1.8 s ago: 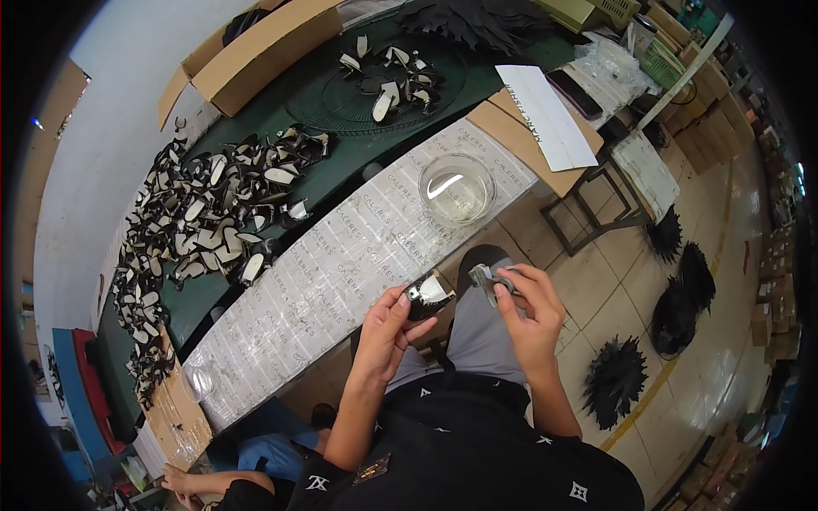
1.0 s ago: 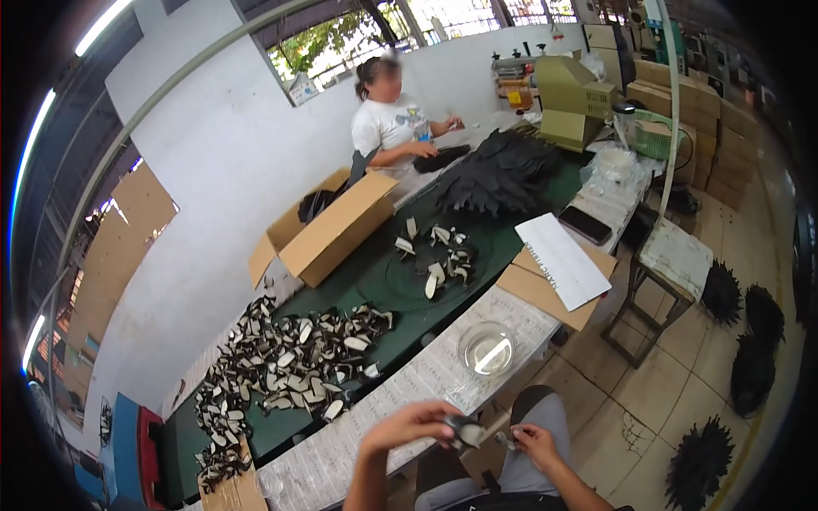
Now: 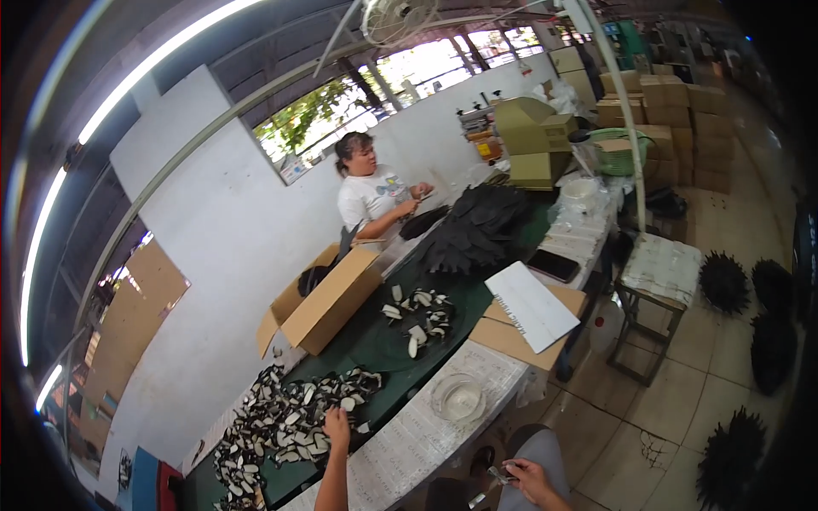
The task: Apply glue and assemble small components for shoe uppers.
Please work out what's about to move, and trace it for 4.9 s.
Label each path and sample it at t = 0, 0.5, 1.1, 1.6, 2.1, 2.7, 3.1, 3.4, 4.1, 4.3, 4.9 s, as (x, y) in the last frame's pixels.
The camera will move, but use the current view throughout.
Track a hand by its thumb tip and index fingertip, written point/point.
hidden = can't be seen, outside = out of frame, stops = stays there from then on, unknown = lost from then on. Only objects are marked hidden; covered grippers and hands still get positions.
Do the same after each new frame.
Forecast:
small grey glue brush: (502, 477) (500, 472) (521, 470) (525, 464) (490, 482) (435, 499) (440, 477) (448, 468) (447, 458) (449, 456) (465, 454)
black and white shoe heel piece: hidden (323, 397) (367, 456) (382, 460) (414, 479) (434, 488) (443, 474) (447, 467) (453, 462) stops
left hand: (341, 409)/(339, 407) (308, 398)/(316, 389) (377, 455)/(351, 444) (377, 462)/(370, 454) (402, 491)/(401, 479) (421, 500)/(423, 487) (429, 484)/(433, 474) (432, 474)/(436, 467) (440, 470)/(442, 464) (441, 470)/(443, 464) (435, 469)/(441, 465)
right hand: (510, 468)/(506, 464) (510, 466)/(503, 463) (527, 460)/(522, 456) (537, 456)/(532, 452) (508, 480)/(503, 471) (449, 507)/(442, 498) (449, 487)/(442, 476) (455, 471)/(454, 458) (456, 465)/(451, 453) (460, 461)/(455, 449) (473, 460)/(472, 445)

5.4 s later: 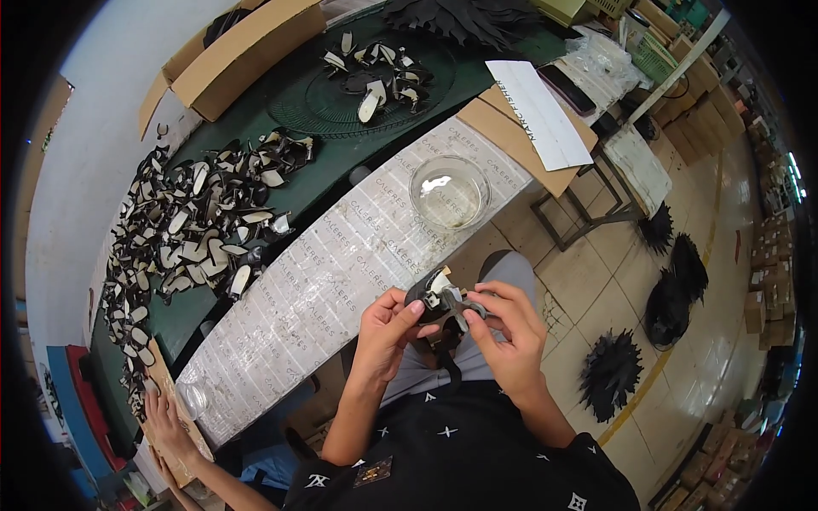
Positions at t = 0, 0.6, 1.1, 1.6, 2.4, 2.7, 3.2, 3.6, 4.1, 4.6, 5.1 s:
small grey glue brush: (461, 305) (505, 288) (478, 303) (471, 295) (474, 296) (474, 294) (475, 292) (480, 299) (434, 314) (453, 317) (443, 307)
black and white shoe heel piece: (429, 293) (432, 296) (389, 343) (323, 70) (336, 113) stops
black and white shoe heel piece: hidden hidden hidden hidden (243, 190) (274, 185) (379, 290) (399, 291) (407, 297) (419, 296) (422, 302)
left hand: (416, 302)/(420, 303) (406, 302)/(417, 304) (392, 353)/(412, 325) (310, 108)/(303, 88) (250, 187)/(245, 182) (269, 172)/(272, 168) (365, 285)/(365, 273) (385, 306)/(388, 277) (393, 313)/(395, 300) (405, 311)/(407, 297) (412, 315)/(411, 301)
right hand: (472, 315)/(477, 294) (516, 297)/(523, 279) (490, 299)/(487, 292) (485, 291)/(481, 286) (485, 292)/(481, 287) (484, 289)/(480, 284) (487, 293)/(483, 287) (496, 300)/(491, 284) (448, 328)/(446, 309) (470, 321)/(464, 299) (461, 319)/(456, 300)

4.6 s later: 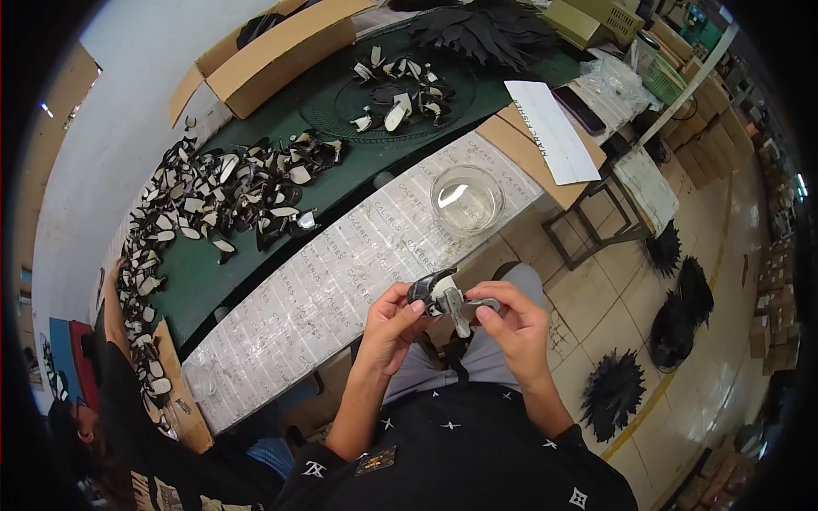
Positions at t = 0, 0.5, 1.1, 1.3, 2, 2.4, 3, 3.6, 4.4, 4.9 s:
small grey glue brush: (465, 308) (457, 298) (484, 281) (486, 293) (476, 292) (514, 299) (489, 312) stops
black and white shoe heel piece: (435, 290) (436, 296) (437, 296) (434, 298) (434, 293) (438, 304) (406, 332) (397, 140) hidden hidden
left hand: (421, 303)/(423, 291) (426, 308)/(426, 296) (420, 308)/(423, 298) (414, 305)/(420, 297) (414, 299)/(420, 293) (412, 302)/(424, 296) (398, 325)/(425, 309) (366, 145)/(388, 146) (271, 195)/(262, 188) (243, 184)/(235, 182)
right hand: (481, 312)/(476, 292) (473, 311)/(469, 292) (493, 298)/(494, 277) (497, 303)/(499, 282) (484, 306)/(486, 286) (525, 304)/(525, 289) (498, 310)/(494, 304) stops

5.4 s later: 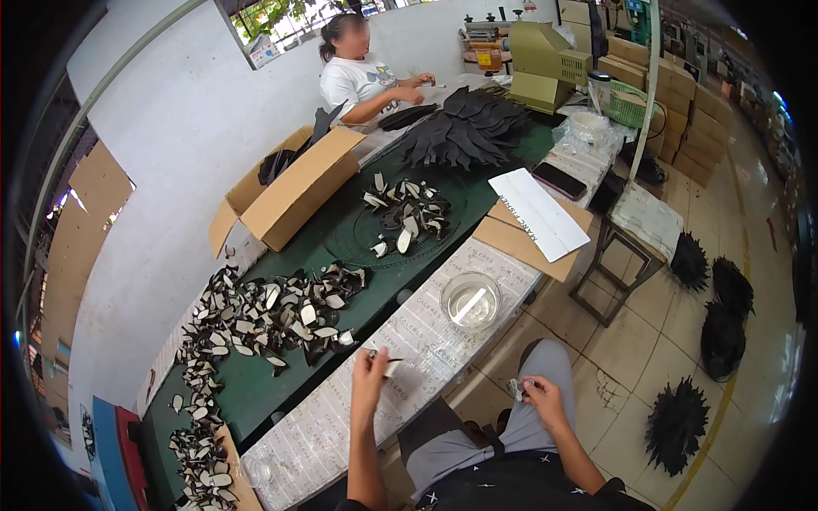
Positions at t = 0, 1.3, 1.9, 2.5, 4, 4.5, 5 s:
small grey glue brush: (520, 387) (467, 388) (488, 390) (468, 392) (470, 394) (492, 381) (473, 388)
black and white shoe heel piece: (381, 362) (454, 385) (460, 388) stops
left hand: (379, 351)/(379, 360) (443, 391)/(455, 381) (449, 393)/(460, 381) (451, 397)/(459, 384) (444, 392)/(457, 381) stops
right hand: (527, 384)/(523, 380) (478, 401)/(474, 387) (502, 387)/(495, 376) (482, 402)/(478, 388) (482, 399)/(479, 382) (499, 389)/(499, 373) (478, 400)/(479, 384)

